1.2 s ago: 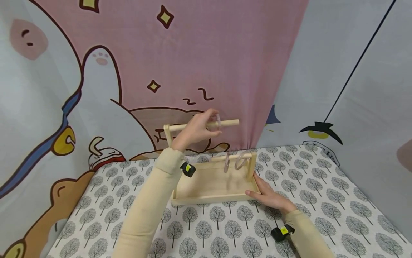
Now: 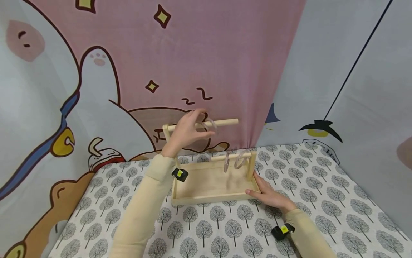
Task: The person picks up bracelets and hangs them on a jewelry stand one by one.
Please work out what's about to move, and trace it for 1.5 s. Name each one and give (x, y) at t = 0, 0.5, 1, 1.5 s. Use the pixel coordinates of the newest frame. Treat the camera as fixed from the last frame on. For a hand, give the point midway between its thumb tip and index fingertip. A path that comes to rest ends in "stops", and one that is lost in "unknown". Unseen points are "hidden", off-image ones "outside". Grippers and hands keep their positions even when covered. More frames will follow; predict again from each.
left hand: (215, 122) (195, 127) (181, 132) (170, 139)

